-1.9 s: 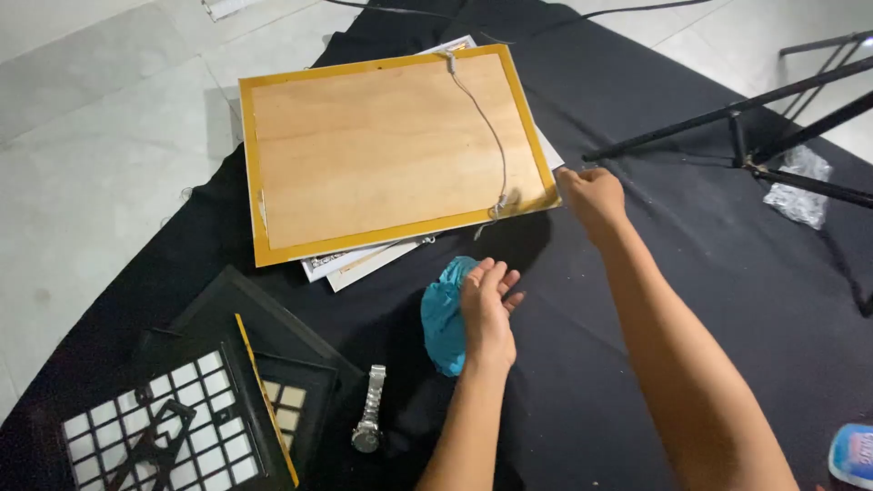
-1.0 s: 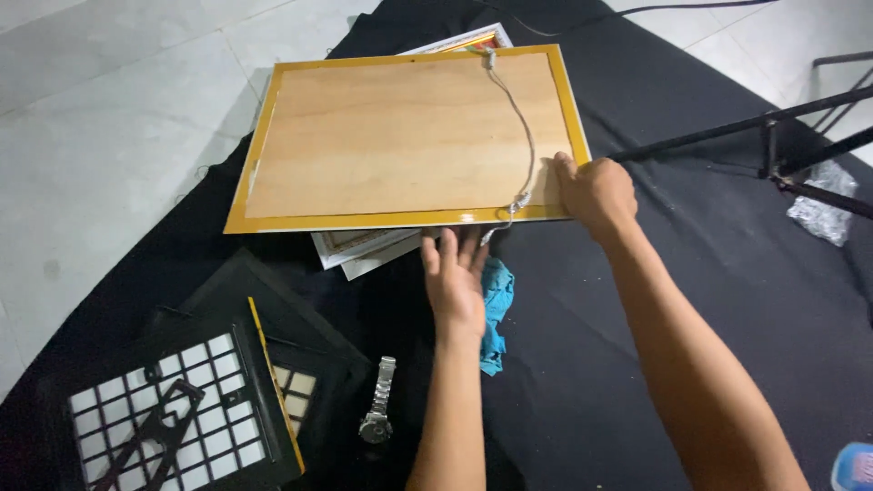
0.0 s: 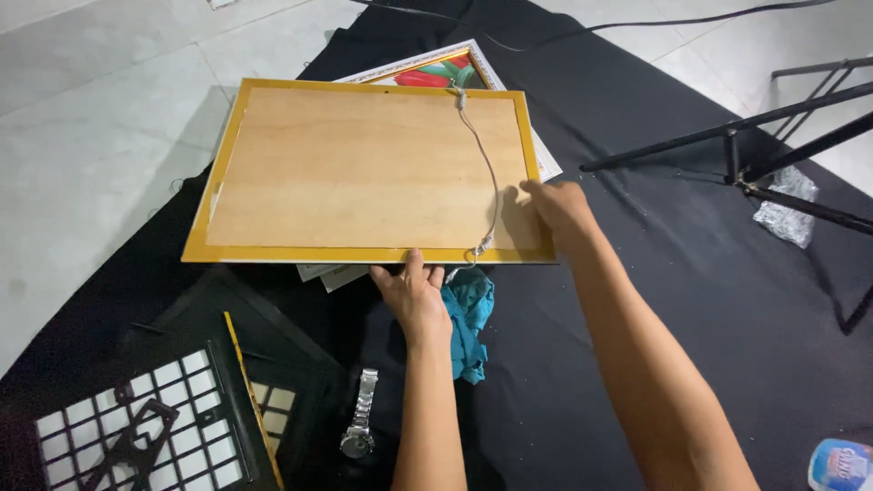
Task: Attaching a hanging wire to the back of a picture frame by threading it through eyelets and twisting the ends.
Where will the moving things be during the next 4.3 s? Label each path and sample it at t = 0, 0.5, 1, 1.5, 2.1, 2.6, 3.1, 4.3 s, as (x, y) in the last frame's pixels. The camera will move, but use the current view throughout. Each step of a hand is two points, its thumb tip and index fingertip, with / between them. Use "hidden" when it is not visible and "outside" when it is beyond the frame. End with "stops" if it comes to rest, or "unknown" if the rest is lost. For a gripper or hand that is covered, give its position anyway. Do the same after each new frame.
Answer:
yellow-edged picture frame: (375, 169) (384, 185) (477, 191) (638, 407) (628, 401) (620, 394) (654, 410) (640, 393)
hanging wire: (490, 169) (499, 173) (625, 241) outside (755, 478) (737, 462) outside (734, 445)
left hand: (413, 245)/(367, 252) (387, 253)/(384, 255) (478, 279)/(472, 272) (591, 477)/(581, 484) (582, 464)/(568, 472) (582, 476)/(570, 481) outside outside
right hand: (523, 187)/(541, 197) (511, 166)/(532, 191) (640, 237)/(656, 269) (808, 483)/outside (746, 463)/(756, 484) (732, 457)/(752, 460) outside outside

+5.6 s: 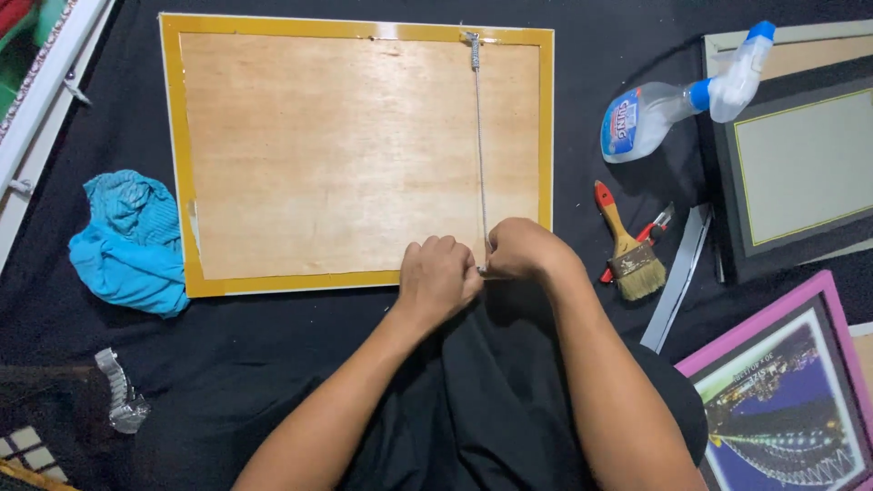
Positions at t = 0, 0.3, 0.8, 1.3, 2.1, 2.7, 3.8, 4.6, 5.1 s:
yellow-edged picture frame: (363, 155) (363, 155) (363, 155) (388, 172) (346, 168) stops
hanging wire: (480, 155) (482, 152) (495, 170) (491, 183) (470, 169) (464, 162) stops
blue cleaning cloth: (130, 243) (130, 243) (89, 218) (92, 248) stops
left hand: (472, 267)/(465, 269) (306, 190)/(273, 163) (57, 243)/(40, 241) (195, 211)/(177, 227) (470, 286)/(461, 277) stops
right hand: (479, 259)/(493, 261) (479, 261)/(491, 259) (511, 270)/(513, 269) (484, 276)/(484, 270) (480, 266)/(479, 265) (472, 273)/(486, 276) (467, 273)/(476, 270) (479, 270)/(487, 272) (474, 266)/(484, 274)

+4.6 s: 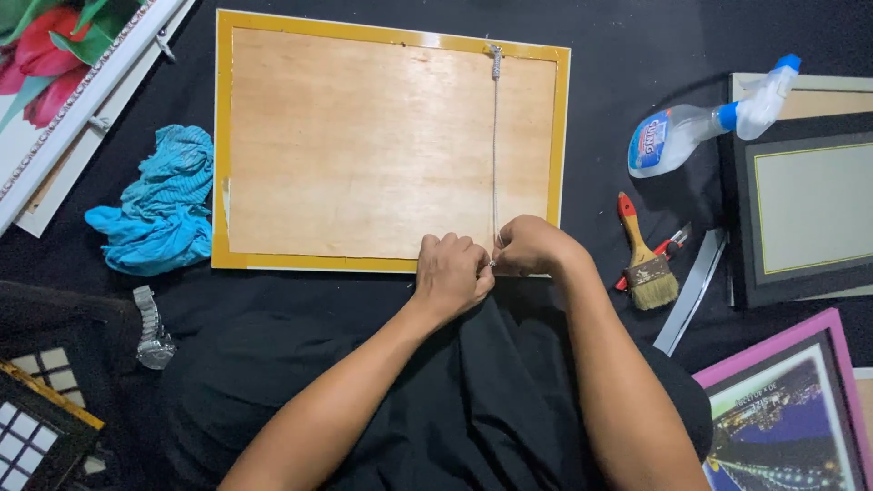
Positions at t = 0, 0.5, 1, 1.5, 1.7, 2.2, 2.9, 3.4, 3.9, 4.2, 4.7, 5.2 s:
left hand: (487, 268)/(482, 265) (488, 270)/(481, 266) (485, 274)/(476, 271) (487, 271)/(477, 271) (484, 271)/(474, 271) (488, 268)/(480, 269) (484, 256)/(480, 261) (474, 264)/(471, 268) (483, 256)/(477, 255) (482, 255)/(477, 229) (489, 268)/(478, 271) (480, 256)/(476, 262)

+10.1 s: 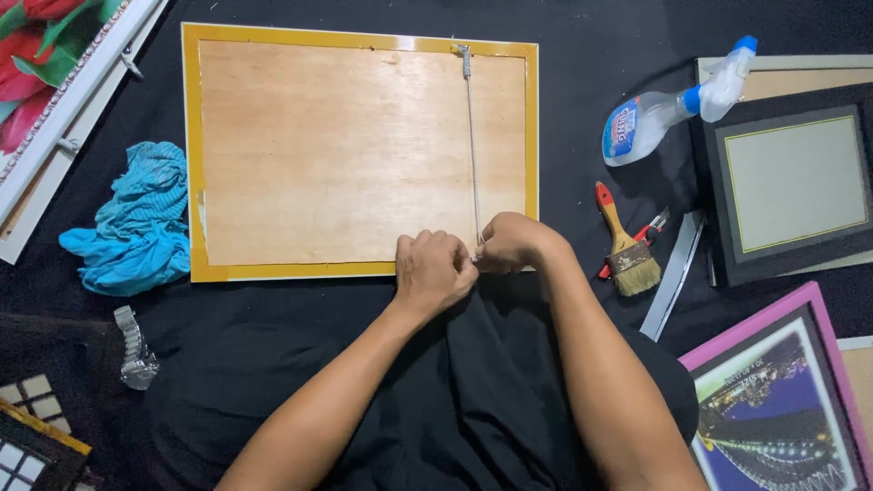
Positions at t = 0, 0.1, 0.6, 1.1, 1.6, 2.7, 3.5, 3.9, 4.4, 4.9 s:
left hand: (467, 260)/(462, 258) (474, 267)/(466, 267) (469, 264)/(462, 262) (462, 259)/(455, 261) (470, 275)/(459, 279) (467, 250)/(456, 272) (467, 269)/(463, 269) (466, 280)/(450, 288) (467, 267)/(462, 270) (441, 237)/(443, 222)
right hand: (483, 255)/(491, 265) (486, 255)/(492, 264) (480, 253)/(484, 258) (475, 251)/(484, 258) (477, 253)/(482, 258) (476, 256)/(482, 256) (481, 250)/(483, 254) (480, 249)/(483, 251) (481, 239)/(481, 242) (489, 235)/(487, 234)

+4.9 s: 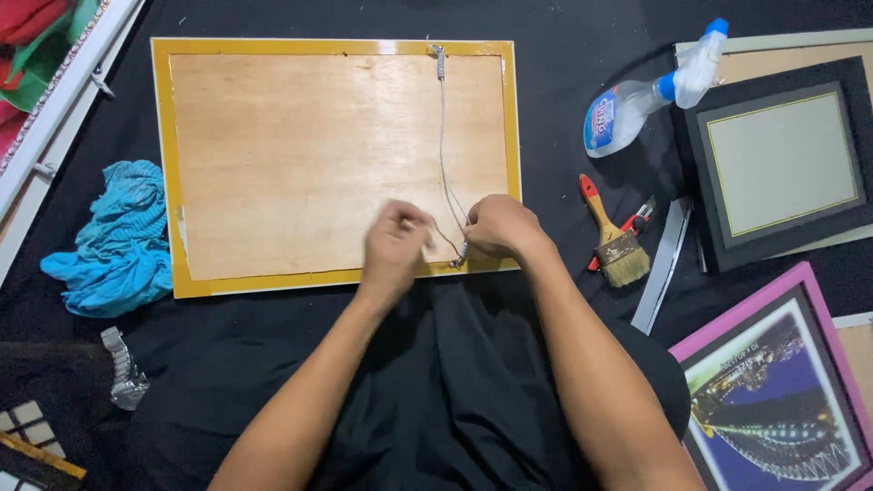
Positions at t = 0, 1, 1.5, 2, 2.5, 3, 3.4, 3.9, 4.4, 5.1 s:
left hand: (424, 237)/(426, 222) (454, 264)/(451, 264) (465, 288)/(456, 290) (454, 262)/(452, 266) (410, 209)/(406, 187) (460, 266)/(450, 265) (455, 267)/(456, 264) (441, 322)/(444, 281) (444, 342)/(446, 326) (418, 250)/(415, 235)
right hand: (475, 232)/(474, 231) (463, 236)/(467, 239) (472, 234)/(471, 235) (469, 230)/(471, 231) (473, 226)/(474, 225) (463, 235)/(470, 242) (461, 260)/(443, 250) (462, 269)/(443, 249) (481, 260)/(474, 241) (461, 229)/(463, 227)

